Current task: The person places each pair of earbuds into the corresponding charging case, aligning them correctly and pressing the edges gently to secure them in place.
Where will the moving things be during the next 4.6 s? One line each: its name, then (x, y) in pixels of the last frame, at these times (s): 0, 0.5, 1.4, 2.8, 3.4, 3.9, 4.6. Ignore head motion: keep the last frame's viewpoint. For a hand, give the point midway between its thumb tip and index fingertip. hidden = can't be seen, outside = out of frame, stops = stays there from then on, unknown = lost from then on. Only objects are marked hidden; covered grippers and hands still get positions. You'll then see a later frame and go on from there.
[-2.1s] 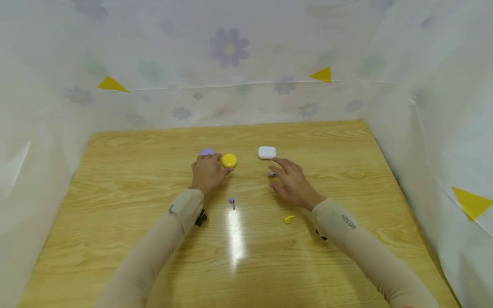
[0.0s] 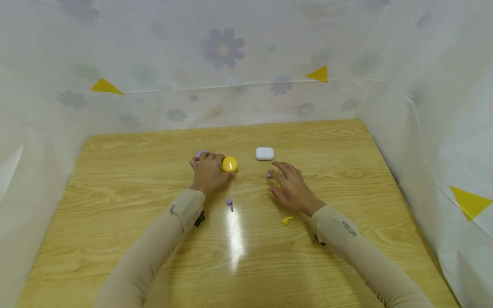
round yellow charging case: (230, 164) (227, 169) (230, 182) (238, 179) stops
left hand: (231, 166) (229, 172) (231, 183) (236, 185) stops
right hand: (271, 182) (264, 177) (238, 176) (242, 179) stops

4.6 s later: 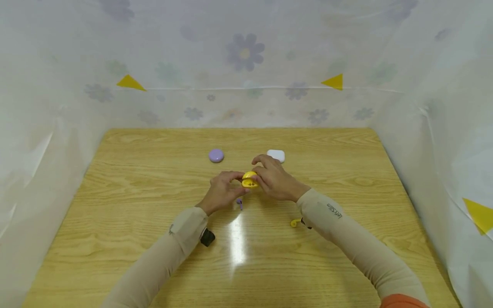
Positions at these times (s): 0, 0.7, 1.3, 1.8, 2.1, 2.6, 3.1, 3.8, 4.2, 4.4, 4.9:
yellow earbud: (295, 222) (295, 222) (295, 222) (295, 222) (295, 222) (295, 221) (292, 220) (291, 219) (290, 218) (290, 217) (289, 203)
right hand: (255, 177) (254, 171) (278, 174) (293, 200) (294, 218) (295, 222) (294, 221) (291, 219) (291, 219) (291, 218) (292, 203)

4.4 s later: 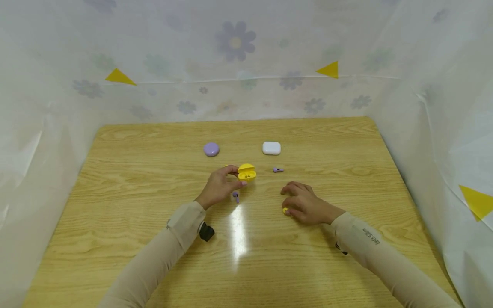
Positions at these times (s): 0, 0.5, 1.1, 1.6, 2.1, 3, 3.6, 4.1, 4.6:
yellow earbud: (286, 210) (284, 196) (272, 169) (253, 169) (252, 171) (249, 172) (249, 175) (254, 174) (253, 175)
right hand: (287, 211) (288, 196) (275, 172) (259, 169) (258, 169) (257, 170) (256, 171) (262, 172) (260, 176)

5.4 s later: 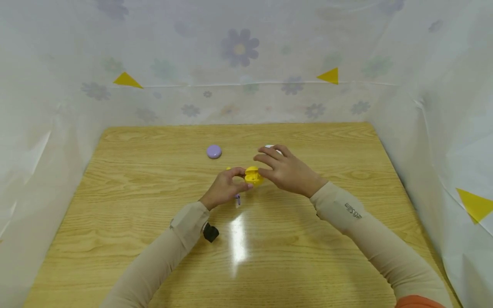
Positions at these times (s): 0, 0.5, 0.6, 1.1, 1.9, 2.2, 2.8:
round yellow charging case: (253, 175) (252, 175) (252, 175) (253, 175) (251, 173) (249, 174) (233, 176)
left hand: (254, 181) (253, 181) (253, 181) (254, 181) (251, 180) (249, 180) (233, 180)
right hand: (266, 172) (263, 178) (262, 178) (261, 178) (260, 159) (251, 154) (234, 171)

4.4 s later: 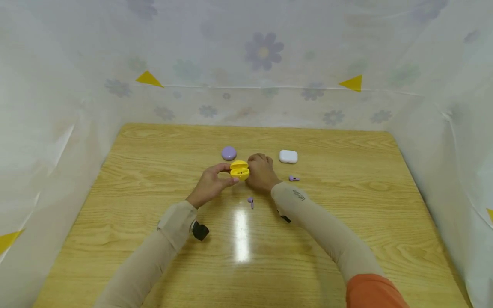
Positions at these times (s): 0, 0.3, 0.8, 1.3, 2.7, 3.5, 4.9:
round yellow charging case: (240, 170) (244, 170) (253, 170) (254, 169) (255, 167) (257, 170) (256, 172)
yellow earbud: hidden (258, 160) (257, 157) (250, 163) (252, 169) hidden hidden
left hand: (240, 175) (243, 175) (254, 174) stops
right hand: (248, 170) (258, 162) (257, 157) (251, 165) (255, 168) (258, 171) (260, 172)

